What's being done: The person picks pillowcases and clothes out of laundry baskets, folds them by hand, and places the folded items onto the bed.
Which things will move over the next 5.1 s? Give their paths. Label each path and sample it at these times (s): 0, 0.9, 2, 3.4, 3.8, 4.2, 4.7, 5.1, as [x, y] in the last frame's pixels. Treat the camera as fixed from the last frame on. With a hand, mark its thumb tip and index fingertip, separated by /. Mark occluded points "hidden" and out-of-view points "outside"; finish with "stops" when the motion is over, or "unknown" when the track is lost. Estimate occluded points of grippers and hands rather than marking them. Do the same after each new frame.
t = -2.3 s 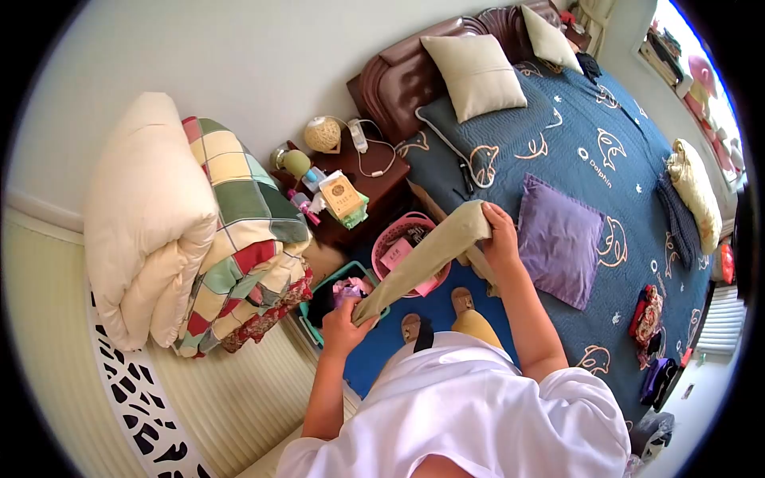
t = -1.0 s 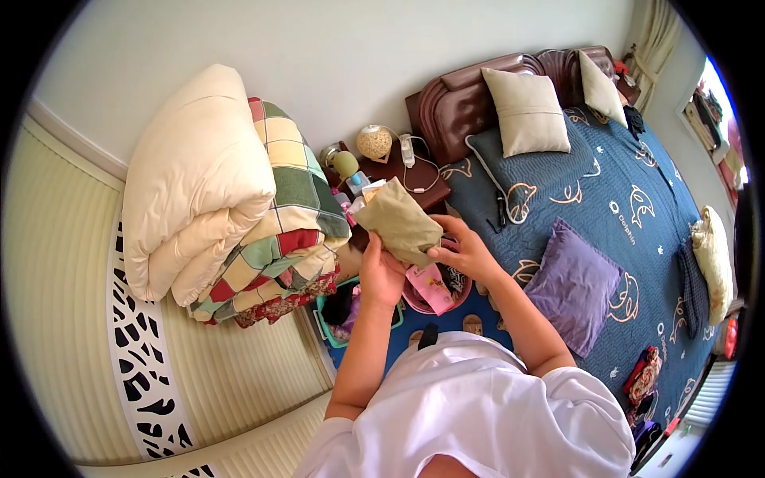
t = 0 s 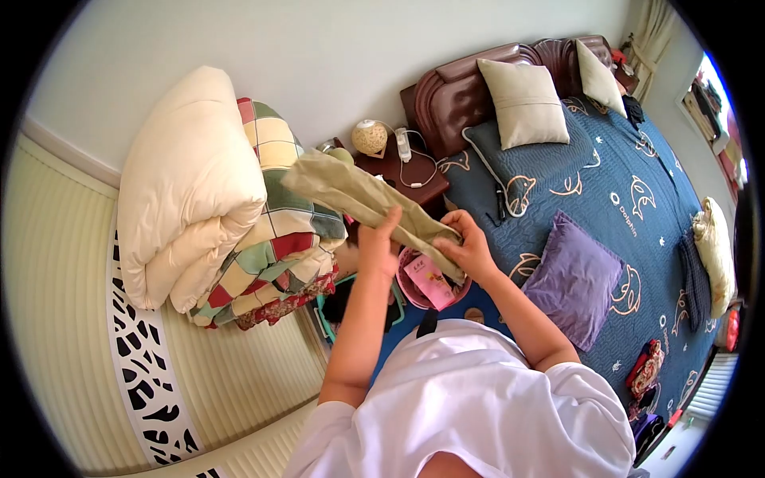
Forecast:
khaki pillowcase: [368, 203] [419, 212] [453, 228] [441, 219] [441, 199] [418, 222] [418, 234] [423, 225]
left hand: [391, 203]/[384, 197] [324, 198]/[314, 191] [308, 225]/[317, 224] [427, 208]/[421, 212] [441, 221]/[428, 207] [363, 219]/[362, 209] [349, 215]/[348, 208] [372, 221]/[371, 211]
right hand: [440, 236]/[445, 224] [547, 248]/[547, 240] [568, 192]/[557, 202] [450, 205]/[443, 211] [456, 208]/[434, 211] [468, 245]/[472, 209] [472, 245]/[474, 228] [486, 221]/[487, 190]

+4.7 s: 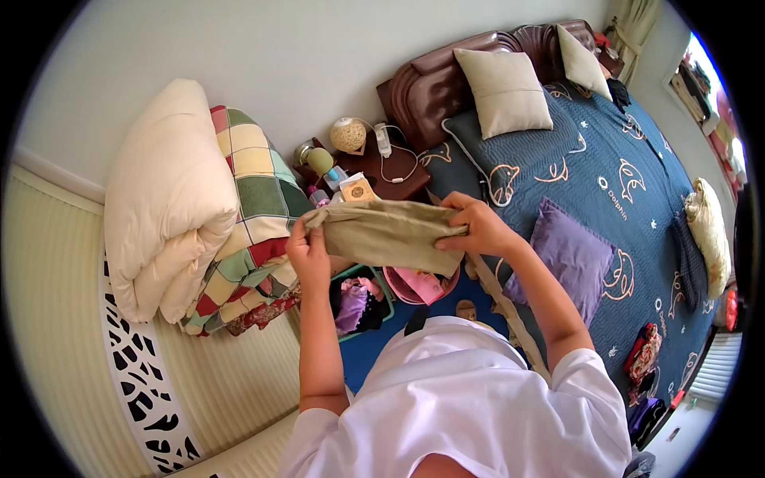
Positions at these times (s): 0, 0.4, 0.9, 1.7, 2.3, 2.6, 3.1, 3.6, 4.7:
khaki pillowcase: [388, 234] [394, 225] [402, 242] [429, 277] [410, 262] [435, 283] [460, 367] [478, 406] [383, 384]
left hand: [318, 220]/[318, 212] [341, 224]/[340, 214] [346, 220]/[331, 181] [402, 260]/[408, 250] [379, 258]/[382, 258] [401, 280]/[409, 275] [435, 376]/[446, 370] [447, 426]/[453, 409] [374, 393]/[382, 381]
right hand: [446, 242]/[447, 224] [460, 216]/[459, 183] [425, 257]/[418, 246] [430, 245]/[431, 249] [457, 248]/[427, 249] [481, 285]/[442, 272] [478, 394]/[471, 357] [485, 416]/[493, 396] [389, 382]/[404, 361]

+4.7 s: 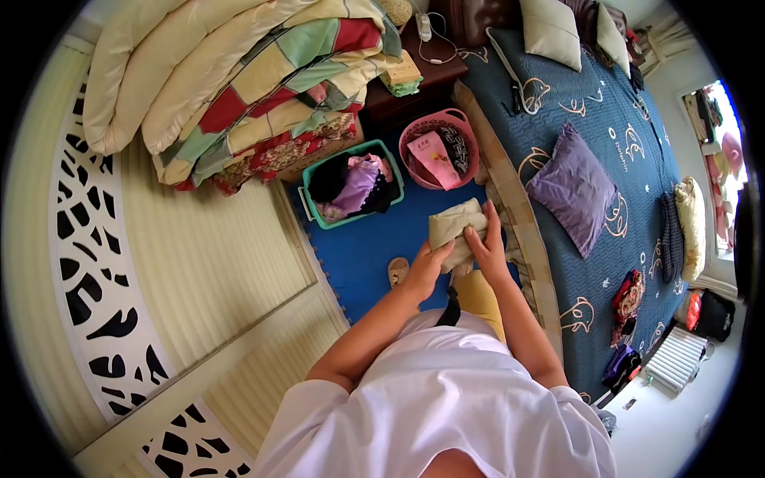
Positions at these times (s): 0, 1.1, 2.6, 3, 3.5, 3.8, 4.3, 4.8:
khaki pillowcase: [458, 232] [549, 135] stops
green plastic laundry basket: [350, 183] [350, 183] [363, 192] [408, 230] stops
black garment with yellow lining: [327, 179] [327, 179] [327, 179] [327, 179] [390, 213] [383, 224] [367, 239] [410, 226]
left hand: [451, 240]/[454, 229] [435, 247]/[434, 246] [405, 216]/[402, 212] [445, 259]/[443, 259] [409, 220]/[399, 206] [384, 215]/[379, 217] [355, 231]/[353, 221] [430, 281]/[436, 268]
right hand: [470, 226]/[484, 203] [557, 144]/[557, 152] [518, 174]/[528, 145] [520, 175]/[530, 146] [521, 175]/[530, 146] [521, 175]/[532, 145] [470, 206]/[461, 196] [437, 197]/[412, 196]

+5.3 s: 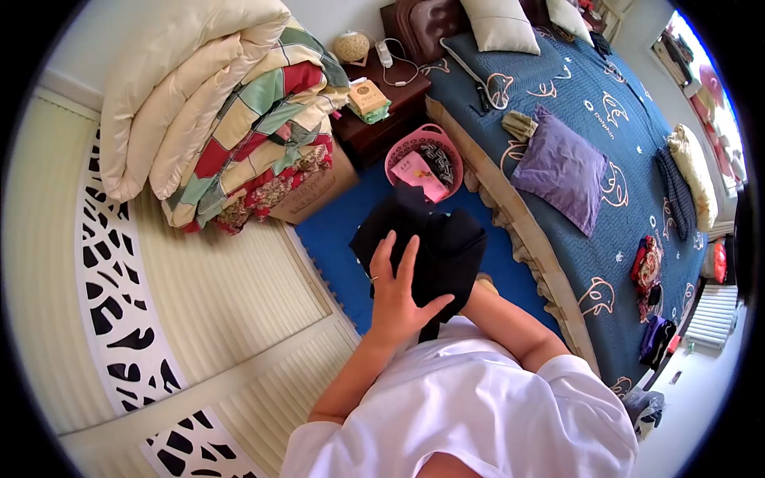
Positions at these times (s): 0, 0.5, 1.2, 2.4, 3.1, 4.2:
black garment with yellow lining: [424, 253] [491, 263] [521, 237] [485, 232] [430, 216] [429, 236]
left hand: [447, 286]/[423, 244] [515, 289]/[514, 269] [595, 257]/[578, 271] [485, 301]/[473, 283] [458, 306]/[426, 260] [377, 266]/[390, 236]
right hand: [434, 236]/[410, 223] [505, 262]/[484, 235] [570, 252]/[563, 240] [583, 229]/[574, 212] [593, 188]/[580, 174] [580, 254]/[574, 240]

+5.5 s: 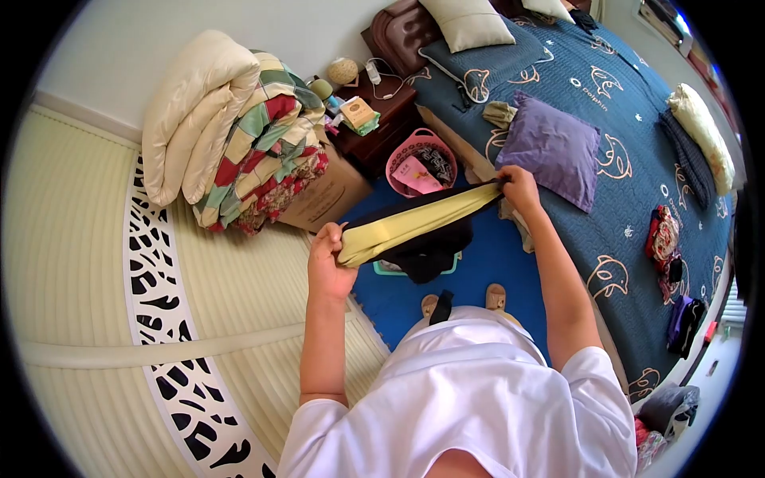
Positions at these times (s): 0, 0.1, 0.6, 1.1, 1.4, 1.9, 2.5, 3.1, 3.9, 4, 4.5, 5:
black garment with yellow lining: [418, 233] [417, 223] [379, 191] [359, 232] [408, 248] [446, 199] [435, 202] [464, 235] [387, 208] [362, 214] [355, 227] [373, 234]
left hand: [341, 244]/[329, 243] [347, 231]/[342, 216] [331, 185]/[333, 174] [345, 202]/[360, 178] [384, 233]/[398, 201] [404, 233]/[430, 212] [382, 193]/[399, 187] [427, 263]/[443, 249] [343, 173]/[356, 155] [334, 167]/[351, 143] [359, 161]/[351, 143] [343, 215]/[335, 195]
right hand: [507, 180]/[502, 172] [493, 175]/[483, 168] [392, 218]/[380, 212] [412, 202]/[419, 146] [431, 190]/[422, 196] [478, 148]/[464, 148] [480, 152]/[487, 147] [499, 156]/[506, 152] [370, 297]/[364, 291] [381, 294]/[374, 286] [390, 196]/[387, 162] [403, 181]/[399, 174]

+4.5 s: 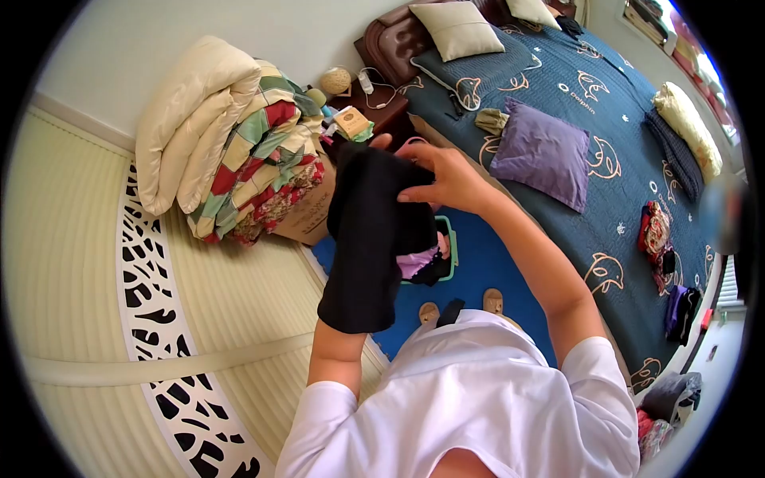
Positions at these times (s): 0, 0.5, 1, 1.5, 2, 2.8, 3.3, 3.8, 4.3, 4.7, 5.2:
black garment with yellow lining: [371, 229] [388, 237] [376, 240] [403, 208] [388, 225] [505, 197] [560, 246] [559, 247] [590, 241] [581, 240] [577, 244]
left hand: [373, 163]/[363, 146] [360, 217]/[350, 197] [417, 237]/[390, 193] [371, 223]/[368, 214] [379, 186]/[392, 181] [514, 187]/[512, 169] [559, 253]/[565, 224] [570, 235]/[569, 232] [519, 251]/[518, 248] [460, 302]/[457, 299] [417, 260]/[411, 241]
right hand: [408, 196]/[403, 164] [418, 183]/[412, 176] [401, 213]/[392, 194] [417, 182]/[420, 165] [403, 227]/[398, 199] [516, 221]/[523, 181] [558, 230]/[558, 235] [567, 250]/[568, 227] [597, 226]/[594, 223] [558, 225]/[561, 210] [542, 214]/[543, 197]

